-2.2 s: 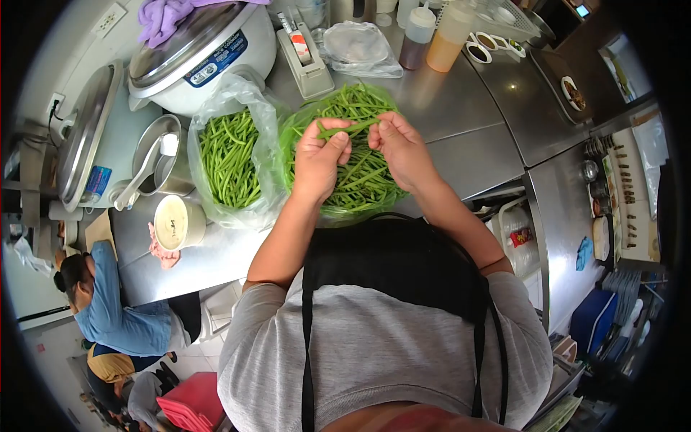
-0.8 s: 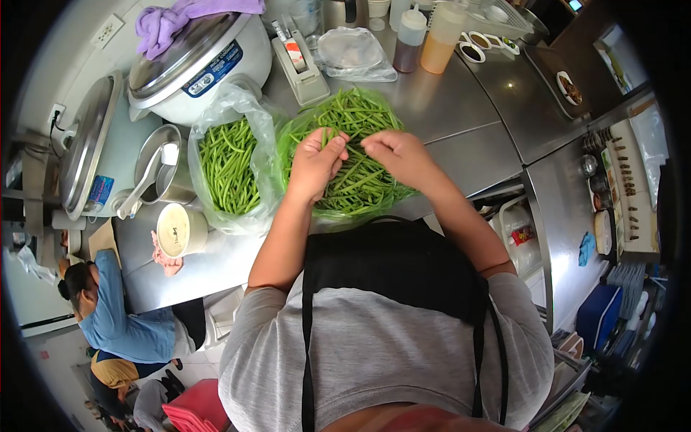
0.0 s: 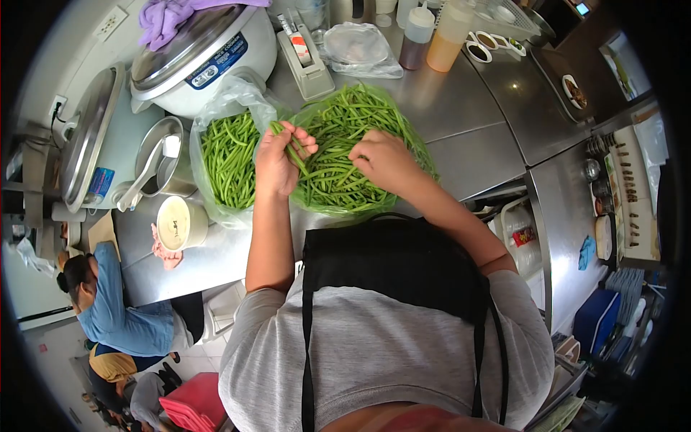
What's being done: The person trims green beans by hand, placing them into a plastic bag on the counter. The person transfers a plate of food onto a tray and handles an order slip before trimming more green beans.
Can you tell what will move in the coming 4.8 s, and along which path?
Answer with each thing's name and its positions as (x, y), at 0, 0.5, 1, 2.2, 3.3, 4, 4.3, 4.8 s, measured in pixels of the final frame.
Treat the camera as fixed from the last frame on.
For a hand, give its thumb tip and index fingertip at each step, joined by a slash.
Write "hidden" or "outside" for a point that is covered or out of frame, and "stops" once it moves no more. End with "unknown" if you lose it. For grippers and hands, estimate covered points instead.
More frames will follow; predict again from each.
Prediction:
bunch of green beans: (289, 149) (279, 141) (322, 145) (342, 163) (314, 128) (325, 149) (321, 155) (343, 155)
left hand: (287, 129)/(291, 127) (290, 135)/(290, 132) (341, 140)/(345, 133) (360, 163)/(364, 169) (329, 119)/(335, 110) (311, 116)/(322, 117) (327, 126)/(335, 129) (358, 149)/(363, 158)
right hand: (357, 160)/(358, 159) (353, 167)/(354, 162) (380, 149)/(377, 154) (374, 155)/(374, 147) (355, 116)/(352, 126) (348, 160)/(349, 165) (355, 160)/(357, 157) (364, 144)/(364, 150)

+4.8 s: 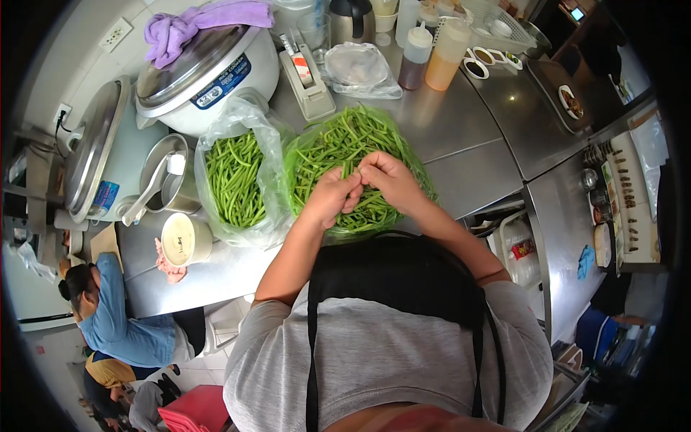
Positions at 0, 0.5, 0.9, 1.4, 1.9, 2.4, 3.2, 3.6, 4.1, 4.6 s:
bunch of green beans: (344, 178) (305, 171) (292, 165) (300, 165) (298, 165) (331, 167) (304, 174) (313, 172) (315, 170) (337, 182)
green bean: hidden hidden hidden hidden hidden hidden hidden (380, 153) (336, 151) (357, 158)
left hand: (359, 172)/(363, 181) (323, 168)/(325, 171) (307, 158)/(313, 162) (317, 157)/(324, 157) (313, 156)/(320, 154) (351, 160)/(354, 151) (308, 153)/(316, 146) (324, 155)/(330, 148) (321, 143)/(327, 141) (349, 165)/(358, 170)
right hand: (364, 168)/(364, 174) (374, 150)/(378, 149) (355, 161)/(351, 149) (379, 136)/(374, 132) (387, 148)/(386, 144) (370, 142)/(368, 142) (376, 170)/(373, 169) (369, 160)/(378, 155) (358, 161)/(366, 160) (364, 150)/(356, 152)

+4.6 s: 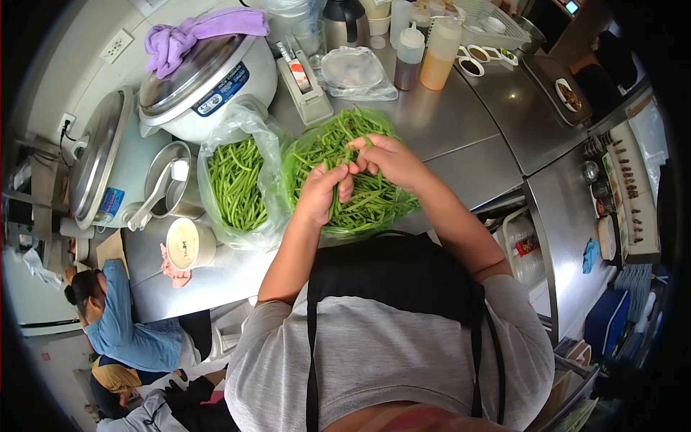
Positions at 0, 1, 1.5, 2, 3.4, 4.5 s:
bunch of green beans: (333, 181) (341, 175) (316, 158) (305, 169) (325, 171) (329, 188)
left hand: (344, 165)/(353, 169) (367, 169)/(367, 160) (333, 151)/(334, 149) (303, 143)/(308, 146) (336, 151)/(339, 152) (350, 167)/(350, 171)
right hand: (358, 149)/(351, 152) (365, 143)/(360, 141) (364, 162)/(362, 162) (374, 145)/(368, 150) (370, 161)/(368, 159) (368, 213)/(370, 212)

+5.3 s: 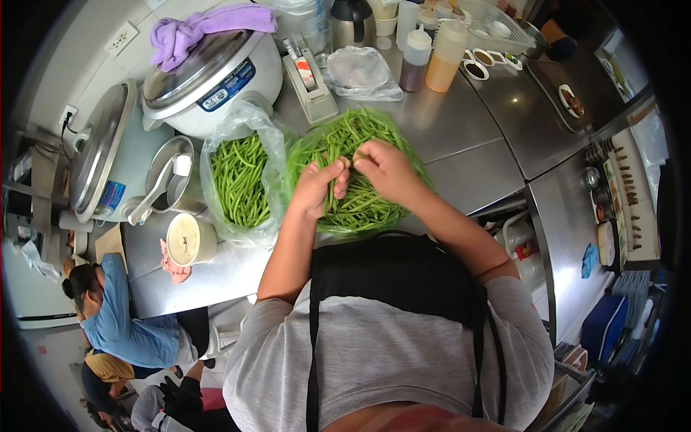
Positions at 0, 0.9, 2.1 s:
left hand: (341, 161)/(345, 163) (218, 191)/(201, 187) (163, 114)/(153, 110)
right hand: (359, 161)/(360, 157) (392, 144)/(391, 138) (498, 116)/(494, 121)

